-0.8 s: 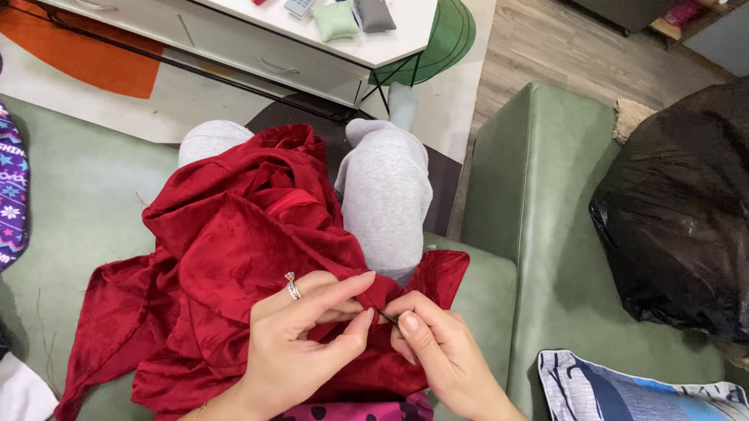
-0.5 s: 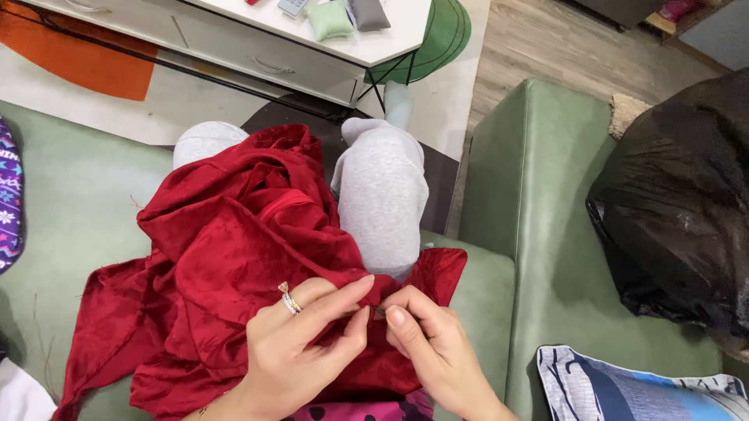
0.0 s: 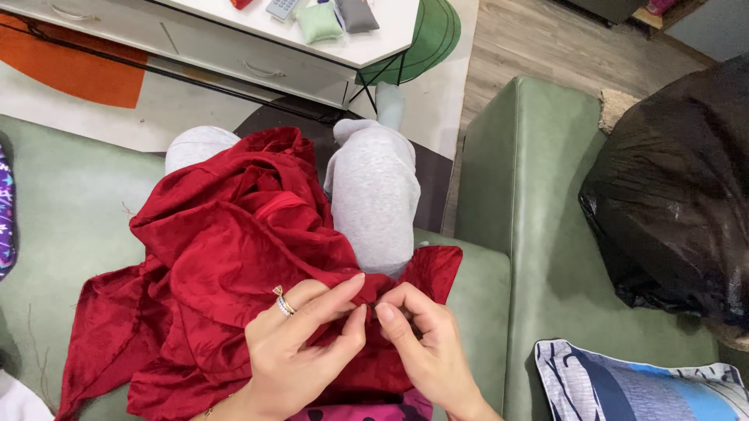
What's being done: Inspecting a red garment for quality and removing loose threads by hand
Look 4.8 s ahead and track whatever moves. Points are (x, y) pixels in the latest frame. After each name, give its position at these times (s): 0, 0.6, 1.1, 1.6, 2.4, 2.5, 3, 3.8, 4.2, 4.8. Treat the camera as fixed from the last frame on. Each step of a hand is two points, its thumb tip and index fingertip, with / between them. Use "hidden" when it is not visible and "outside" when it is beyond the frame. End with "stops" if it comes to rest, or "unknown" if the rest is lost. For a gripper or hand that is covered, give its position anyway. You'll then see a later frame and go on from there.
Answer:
small black thread snips: (392, 316) (405, 324) (383, 313) (377, 308) (379, 308) (379, 308) (390, 310) (393, 321) stops
left hand: (357, 300)/(357, 280) (358, 306)/(347, 263) (359, 313)/(352, 267) (360, 312)/(355, 271) stops
right hand: (382, 307)/(382, 327) (387, 326)/(388, 296) (377, 311)/(386, 299) (382, 309)/(385, 298) (388, 309)/(387, 293) (388, 310)/(386, 294) (385, 311)/(392, 295) (406, 315)/(375, 311) (406, 316)/(374, 312) (406, 322)/(376, 317)

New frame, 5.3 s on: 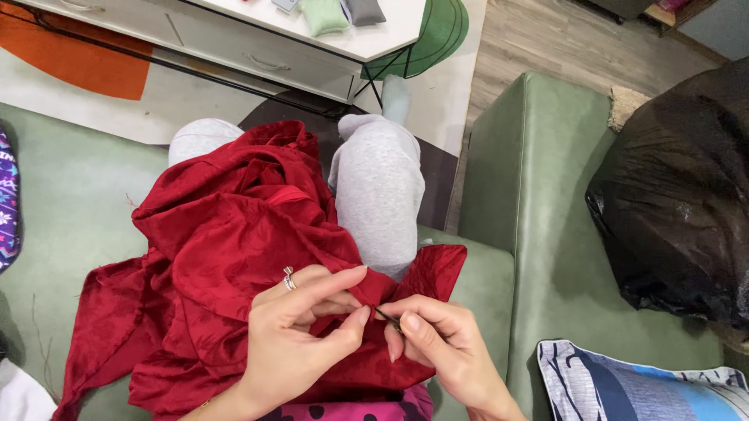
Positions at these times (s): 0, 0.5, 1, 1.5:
small black thread snips: (394, 323) (383, 316) (390, 334) (398, 353)
right hand: (407, 320)/(378, 315) (392, 315)/(386, 329) (391, 312)/(386, 324) (387, 313)/(388, 318)

